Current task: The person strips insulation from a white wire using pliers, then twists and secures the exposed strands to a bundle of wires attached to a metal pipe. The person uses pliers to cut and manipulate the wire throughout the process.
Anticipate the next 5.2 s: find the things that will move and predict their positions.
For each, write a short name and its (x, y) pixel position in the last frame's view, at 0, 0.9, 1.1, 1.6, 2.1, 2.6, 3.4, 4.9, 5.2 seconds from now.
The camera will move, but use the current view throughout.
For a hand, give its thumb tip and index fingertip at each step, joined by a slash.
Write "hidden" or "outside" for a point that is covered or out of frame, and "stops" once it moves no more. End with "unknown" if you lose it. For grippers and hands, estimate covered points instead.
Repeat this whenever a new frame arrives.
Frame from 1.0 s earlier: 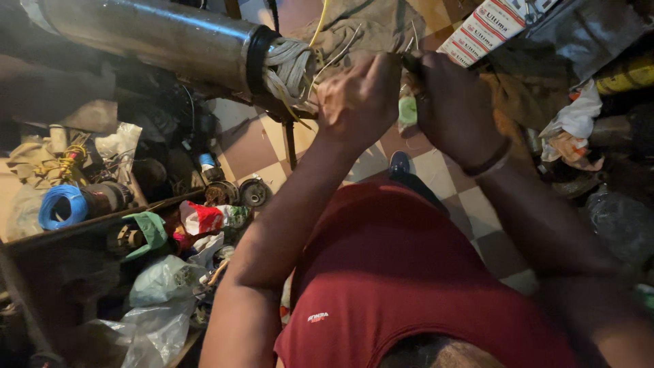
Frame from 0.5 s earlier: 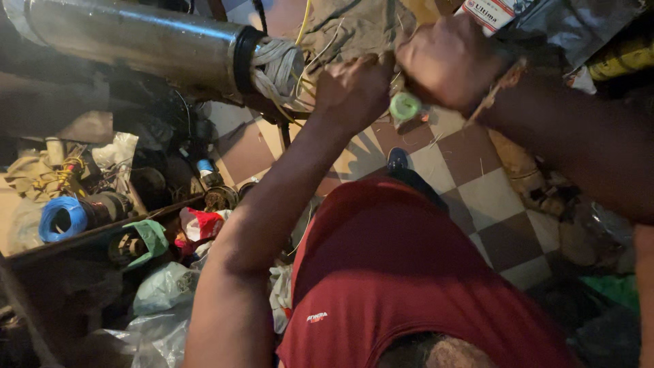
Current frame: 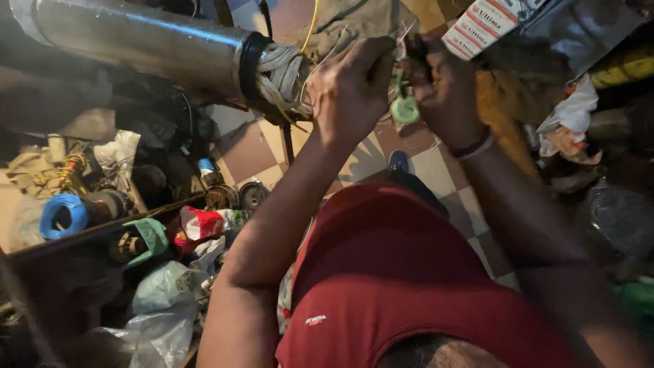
teal-handled pliers: (410, 63) (455, 63) (432, 76) (447, 56) (437, 66) (447, 113) (406, 139) (458, 123) (407, 132)
thin white wire: (401, 39) (402, 43) (403, 45) (405, 59) (403, 77) (399, 77) (391, 70) stops
second thin white wire: (332, 49) (332, 49) (332, 49) (332, 49) (332, 49) (332, 49) (332, 49) hidden (391, 107)
left hand: (390, 50)/(392, 44) (385, 60)/(388, 54) (388, 62)/(391, 58) (390, 70)/(392, 65) (387, 89)/(395, 78) (390, 92)/(388, 69) (358, 134)/(363, 110) (383, 122)/(390, 104) (391, 142)/(388, 114)
right hand: (425, 71)/(420, 57) (453, 29)/(447, 31) (419, 56)/(414, 52) (418, 61)/(423, 43) (420, 79)/(415, 69) (442, 98)/(436, 90) (394, 144)/(395, 129) (452, 117)/(455, 102) (404, 142)/(407, 116)

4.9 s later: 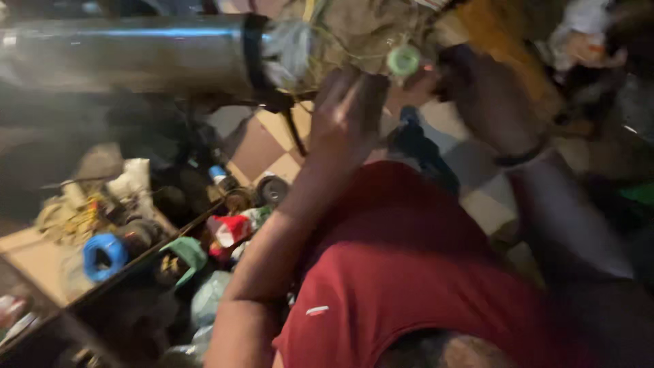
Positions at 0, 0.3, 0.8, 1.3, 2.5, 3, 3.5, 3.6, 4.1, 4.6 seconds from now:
teal-handled pliers: (450, 74) (401, 98) (396, 93) (396, 59) (405, 65) (412, 87) (404, 88) (403, 87) (429, 92) (452, 79)
second thin white wire: hidden (380, 81) (380, 79) (385, 58) (398, 47) (394, 72) (390, 71) (390, 72) (396, 76) (383, 83)
left hand: (375, 95)/(378, 77) (387, 112)/(378, 87) (384, 110)/(381, 86) (376, 81)/(382, 62) (388, 62)/(382, 59) (389, 74)/(385, 69) (377, 89)/(385, 74) (377, 93)/(386, 74) (385, 94)/(385, 77) (375, 100)/(380, 86)
right hand: (443, 70)/(442, 53) (400, 109)/(398, 82) (400, 108)/(403, 93) (412, 82)/(414, 59) (411, 62)/(414, 53) (418, 93)/(415, 79) (400, 101)/(408, 80) (404, 106)/(407, 82) (419, 76)/(417, 72) (443, 59)/(442, 63)

